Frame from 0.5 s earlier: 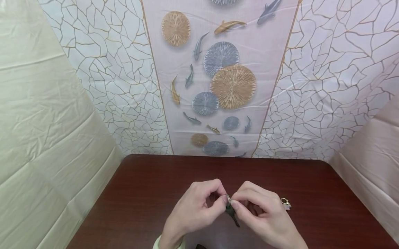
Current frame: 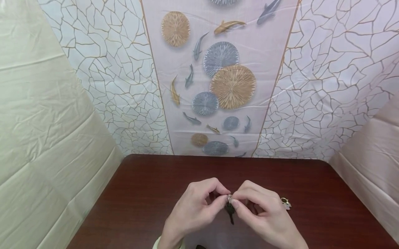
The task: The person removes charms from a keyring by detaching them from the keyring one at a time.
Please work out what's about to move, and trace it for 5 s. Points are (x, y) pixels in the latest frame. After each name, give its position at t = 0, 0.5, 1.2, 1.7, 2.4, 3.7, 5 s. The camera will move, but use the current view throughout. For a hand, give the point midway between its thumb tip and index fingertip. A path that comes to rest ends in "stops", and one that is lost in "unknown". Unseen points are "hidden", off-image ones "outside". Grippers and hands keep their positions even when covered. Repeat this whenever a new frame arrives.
metal key on a keyring: (230, 209) (233, 212) (232, 210) (230, 208) (222, 195) (194, 210) (173, 204)
small green charm: hidden hidden hidden hidden (238, 209) (256, 218) (263, 210)
left hand: (231, 197) (233, 199) (231, 197) (229, 195) (224, 186) (201, 202) (184, 198)
right hand: (235, 204) (236, 205) (236, 204) (234, 203) (244, 202) (260, 211) (266, 201)

